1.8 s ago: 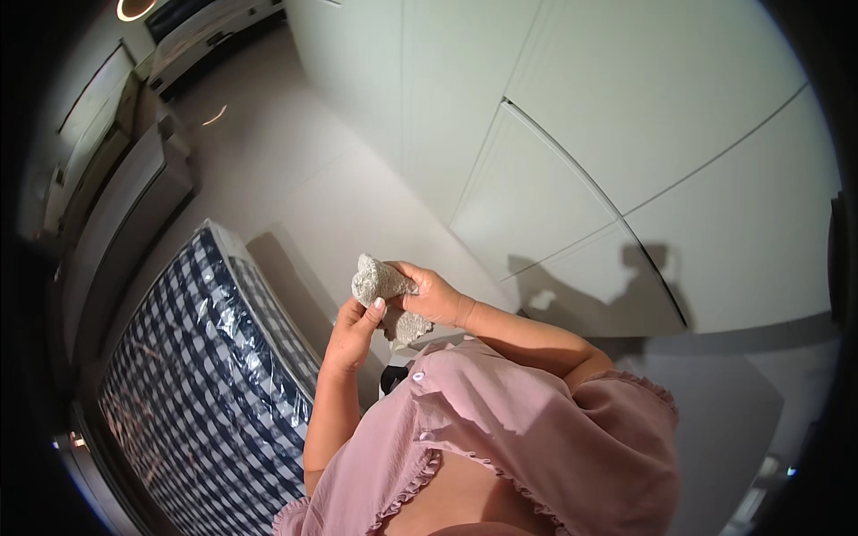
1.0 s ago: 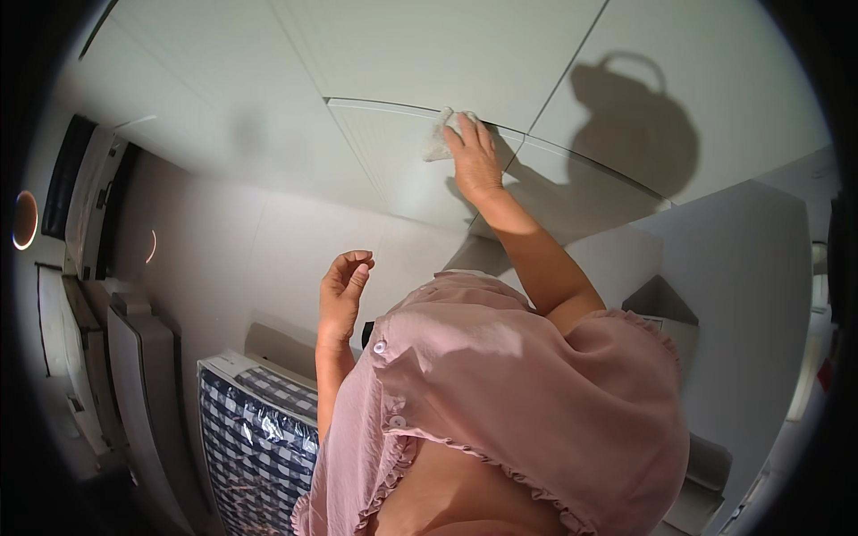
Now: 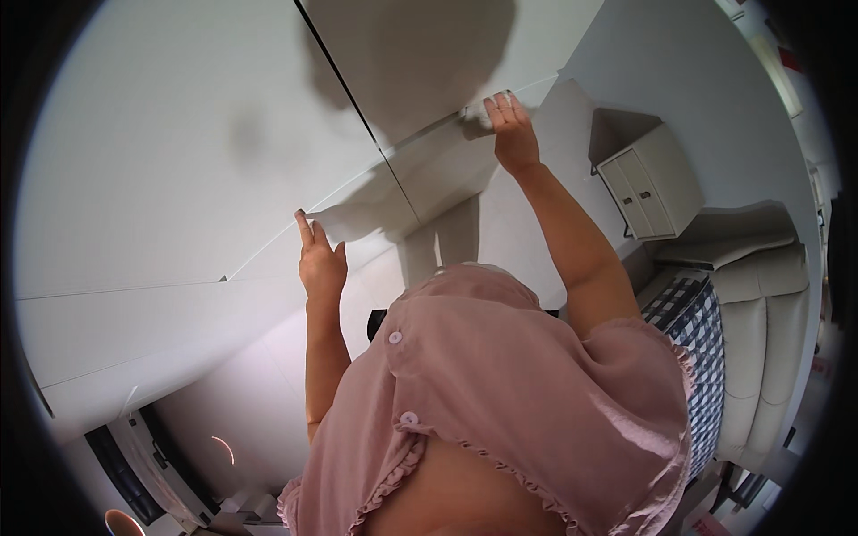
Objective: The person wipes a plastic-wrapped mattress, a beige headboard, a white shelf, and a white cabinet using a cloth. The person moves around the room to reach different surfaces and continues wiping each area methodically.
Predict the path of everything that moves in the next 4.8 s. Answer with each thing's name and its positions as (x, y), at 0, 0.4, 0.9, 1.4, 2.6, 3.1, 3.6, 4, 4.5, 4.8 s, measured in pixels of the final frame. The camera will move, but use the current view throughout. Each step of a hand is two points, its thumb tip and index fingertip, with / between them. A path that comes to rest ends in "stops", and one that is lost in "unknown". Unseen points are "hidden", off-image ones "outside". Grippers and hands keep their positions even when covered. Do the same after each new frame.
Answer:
light gray cleaning cloth: (483, 118) (523, 96) (498, 106) (431, 143) (260, 262) (289, 246) (374, 57) (358, 40) (390, 123) (376, 90)
left hand: (339, 244)/(313, 222) (332, 248)/(320, 247) (338, 246)/(331, 251) (342, 241)/(332, 245) (277, 295)/(263, 282) (289, 273)/(279, 264) (300, 220)/(302, 216) (287, 224)/(294, 222) (304, 214)/(309, 206) (302, 214)/(310, 205)
right hand: (501, 126)/(487, 101) (536, 102)/(531, 78) (513, 111)/(512, 88) (443, 147)/(439, 124) (271, 262)/(262, 242) (313, 253)/(295, 230) (370, 77)/(398, 34) (361, 50)/(383, 33) (395, 128)/(403, 113) (384, 97)/(393, 82)

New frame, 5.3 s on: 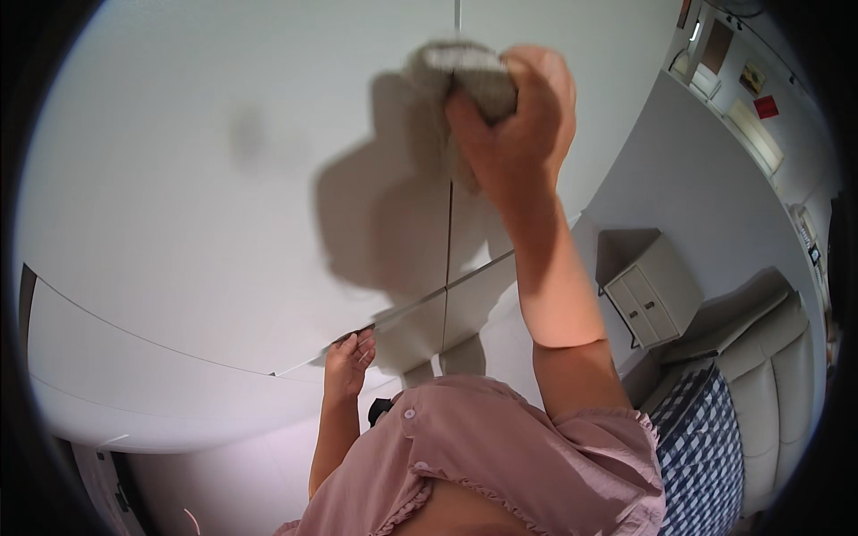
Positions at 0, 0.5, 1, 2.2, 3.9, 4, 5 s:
light gray cleaning cloth: (472, 83) (470, 194) (434, 309) (444, 313) (562, 236) (560, 236) (467, 294)
left hand: (351, 334)/(359, 329) (350, 333)/(359, 327) (354, 333)/(362, 327) (357, 341)/(350, 335) (437, 335)/(425, 292) (437, 335)/(425, 292) (409, 357)/(387, 314)
right hand: (460, 92)/(489, 74) (480, 156)/(497, 139) (450, 321)/(442, 299) (456, 318)/(450, 302) (563, 237)/(564, 225) (564, 238)/(565, 225) (474, 298)/(473, 276)

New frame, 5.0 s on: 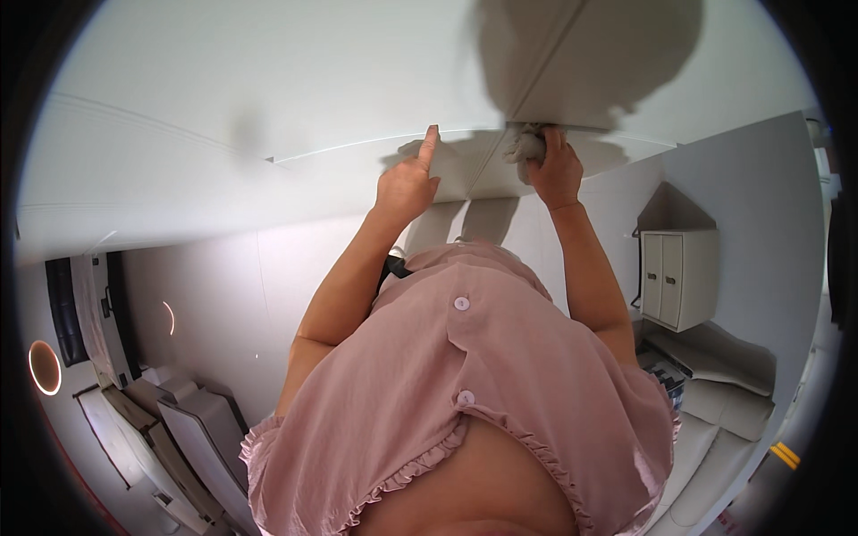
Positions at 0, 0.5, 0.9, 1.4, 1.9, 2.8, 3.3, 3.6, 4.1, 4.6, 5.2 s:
light gray cleaning cloth: (527, 147) (446, 151) (364, 160) (294, 186) (270, 183) (178, 137) (140, 124) (80, 102) hidden (145, 115) (277, 167)
left hand: (435, 184)/(431, 127) (387, 188)/(378, 136) (339, 195)/(320, 148) (299, 205)/(281, 181) (270, 189)/(246, 167) (178, 124)/(153, 122) (135, 114)/(112, 111) unknown
right hand: (533, 155)/(543, 132) (458, 164)/(464, 142) (381, 170)/(379, 149) (304, 194)/(301, 167) (271, 171)/(267, 170) (296, 199)/(294, 194) (305, 201)/(302, 200) (308, 204)/(307, 204) (313, 205)/(314, 205) (319, 206)/(316, 207) (327, 206)/(325, 206)

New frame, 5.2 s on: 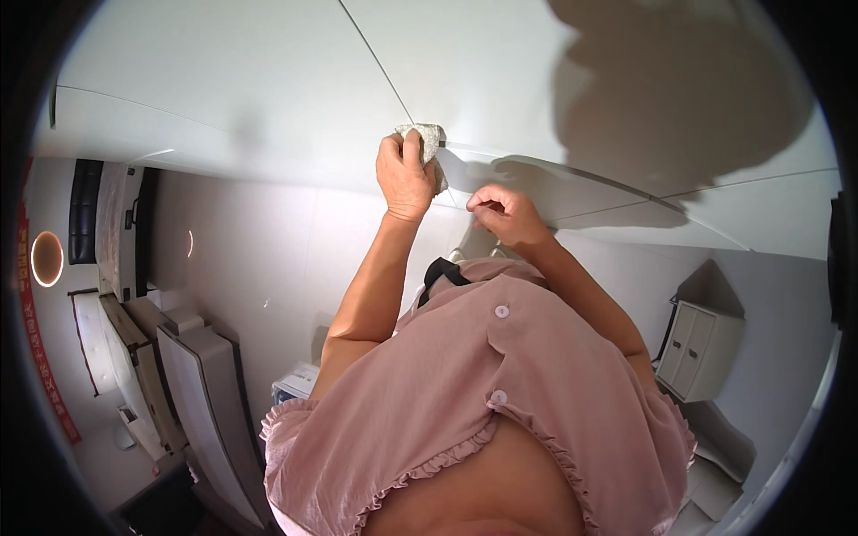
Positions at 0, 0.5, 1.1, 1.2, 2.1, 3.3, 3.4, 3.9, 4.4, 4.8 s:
light gray cleaning cloth: (425, 147) (435, 162) (410, 157) (400, 149) (403, 225) (438, 213) (435, 215) (478, 186) hidden hidden
left hand: (421, 160)/(415, 129) (439, 168)/(424, 146) (403, 149)/(389, 137) (392, 142)/(380, 126) (381, 225)/(379, 194) (371, 182)/(352, 164) (372, 182)/(366, 172) (421, 200)/(397, 145) unknown
right hand: (474, 210)/(469, 207) (478, 210)/(472, 210) (479, 199)/(473, 196) (469, 197)/(465, 181) (438, 227)/(416, 183) (497, 221)/(525, 145) (494, 227)/(498, 172) (521, 227)/(546, 175) unknown

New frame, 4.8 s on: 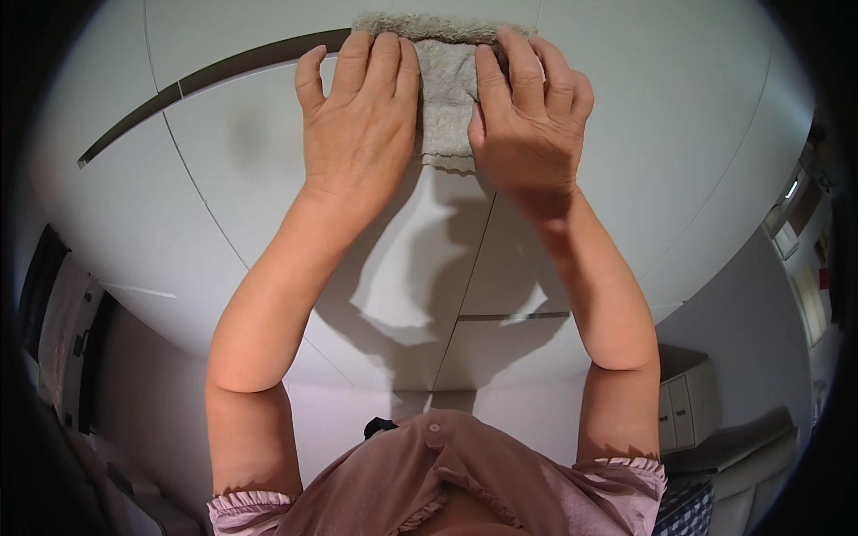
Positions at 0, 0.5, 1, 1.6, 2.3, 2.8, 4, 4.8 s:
light gray cleaning cloth: (446, 88) (443, 92) (439, 91) (422, 89) (452, 110) (444, 122) (399, 126) (285, 123)
left hand: (396, 96)/(406, 44) (422, 75)/(407, 38) (424, 59)/(411, 43) (409, 55)/(391, 53) (433, 69)/(413, 61) (423, 79)/(401, 69) (378, 74)/(365, 51) (263, 89)/(255, 78)
right hand: (496, 98)/(491, 51) (481, 91)/(477, 59) (468, 85)/(469, 71) (455, 71)/(457, 57) (493, 87)/(486, 55) (488, 102)/(485, 70) (452, 118)/(454, 95) (317, 95)/(311, 57)

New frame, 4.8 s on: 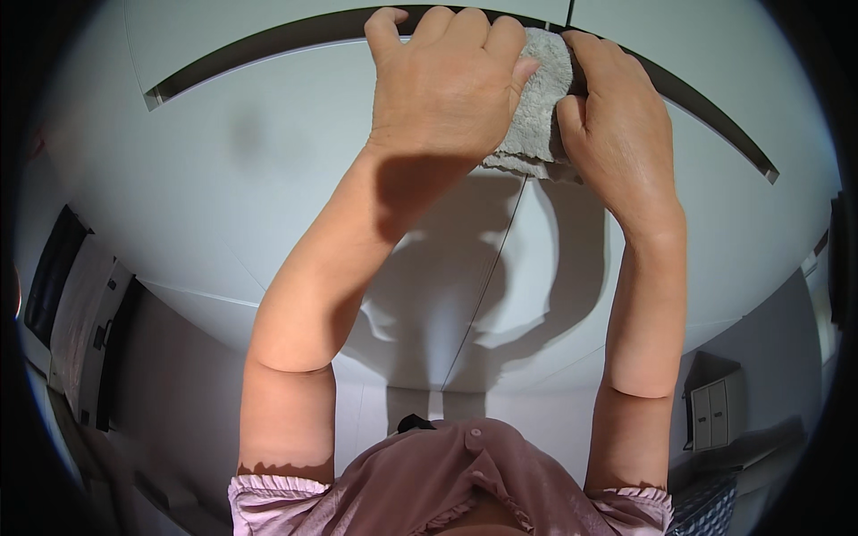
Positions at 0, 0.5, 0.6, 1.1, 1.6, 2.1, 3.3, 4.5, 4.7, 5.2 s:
light gray cleaning cloth: (538, 103) (455, 86) (428, 84) (367, 83) (362, 80) (361, 79) (304, 81) (305, 153) (324, 154) (321, 120)
left hand: (527, 61)/(514, 45) (436, 49)/(428, 33) (408, 46)/(396, 31) (349, 53)/(337, 40) (337, 51)/(329, 44) (333, 51)/(329, 39) (291, 52)/(295, 28) (317, 203)/(286, 159) (324, 196)/(281, 161) (340, 170)/(300, 125)
right hand: (580, 90)/(573, 53) (499, 74)/(494, 31) (472, 70)/(465, 34) (396, 59)/(403, 33) (393, 58)/(391, 28) (398, 58)/(390, 26) (323, 63)/(350, 41) (333, 182)/(325, 164) (293, 217)/(278, 190) (325, 163)/(305, 135)

